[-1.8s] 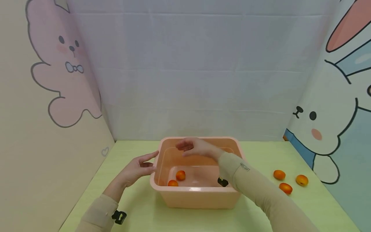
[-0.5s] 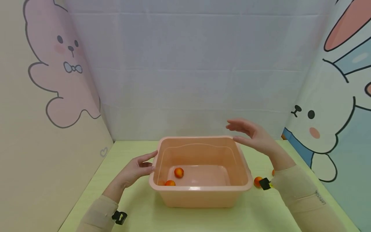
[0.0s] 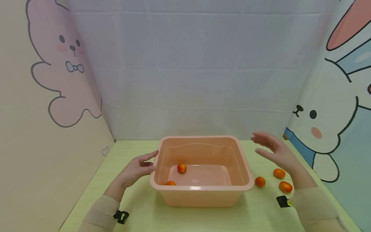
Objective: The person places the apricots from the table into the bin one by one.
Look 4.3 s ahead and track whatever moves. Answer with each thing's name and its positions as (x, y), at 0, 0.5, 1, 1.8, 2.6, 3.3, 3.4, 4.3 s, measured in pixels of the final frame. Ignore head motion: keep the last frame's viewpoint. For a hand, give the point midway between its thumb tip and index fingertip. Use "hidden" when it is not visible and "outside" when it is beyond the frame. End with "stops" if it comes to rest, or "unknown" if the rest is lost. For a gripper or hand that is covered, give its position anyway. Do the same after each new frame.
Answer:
yellow-orange apricot: (301, 179) (301, 179) (301, 179) (301, 179) (301, 178) (300, 175) (300, 173) (283, 149)
right hand: (253, 142) (277, 151) (294, 155) (298, 165) (301, 172) (299, 172) (299, 171) (282, 148)

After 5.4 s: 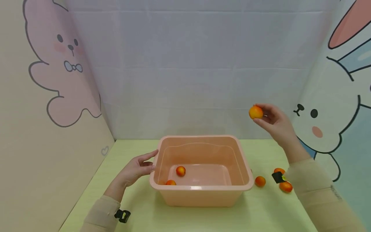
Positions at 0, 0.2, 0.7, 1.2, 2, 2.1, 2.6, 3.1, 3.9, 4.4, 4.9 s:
yellow-orange apricot: (256, 113) (248, 108) (217, 112) (198, 125) (189, 136) (188, 137) (184, 147) (186, 153) (189, 183) stops
right hand: (254, 113) (246, 109) (215, 112) (196, 126) (188, 136) (187, 138) (183, 149) (184, 154) (185, 154) (195, 137) (222, 132)

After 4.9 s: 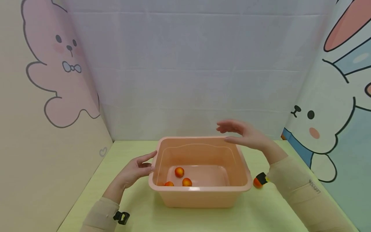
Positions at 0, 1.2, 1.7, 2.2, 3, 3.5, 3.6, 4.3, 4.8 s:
red-orange apricot: (285, 186) (285, 186) (285, 186) (285, 186) (284, 188) (284, 187) (284, 187) (285, 173) (277, 158)
right hand: (220, 133) (267, 154) (280, 168) (281, 177) (281, 183) (282, 184) (282, 184) (282, 172) (274, 158)

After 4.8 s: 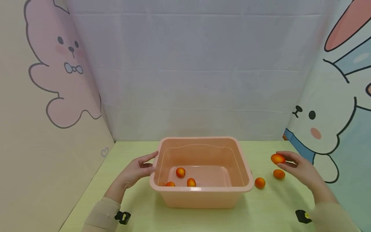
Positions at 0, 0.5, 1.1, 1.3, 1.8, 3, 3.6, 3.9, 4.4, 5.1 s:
red-orange apricot: (278, 159) (261, 141) (243, 117) (232, 116) (204, 125) (188, 147) (190, 156) (191, 160) (191, 182) (191, 182)
right hand: (276, 158) (260, 141) (242, 118) (231, 117) (202, 127) (186, 149) (188, 157) (190, 160) (188, 153) (206, 135)

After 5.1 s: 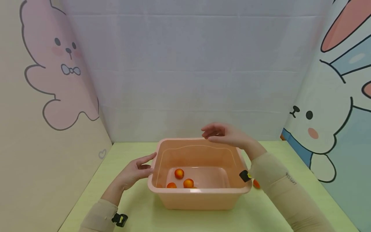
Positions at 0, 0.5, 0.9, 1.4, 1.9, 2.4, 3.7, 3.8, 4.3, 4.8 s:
orange apricot: (256, 184) (256, 184) (256, 184) (256, 184) (256, 184) (258, 183) (261, 177) (261, 174) (261, 156) (255, 135)
right hand: (204, 136) (227, 139) (242, 146) (254, 163) (257, 172) (256, 176) (259, 176) (259, 173) (260, 155) (255, 135)

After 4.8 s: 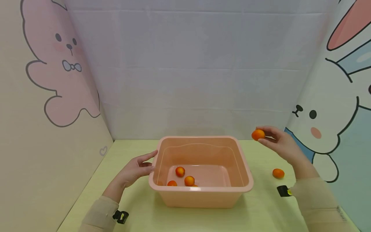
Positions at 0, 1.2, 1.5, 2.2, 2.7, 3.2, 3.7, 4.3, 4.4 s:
orange apricot: (258, 135) (204, 123) (197, 131) (190, 148) (190, 156) (192, 159) (190, 174) stops
right hand: (257, 134) (202, 124) (195, 131) (188, 149) (189, 156) (190, 160) (191, 156) (200, 134) (204, 131)

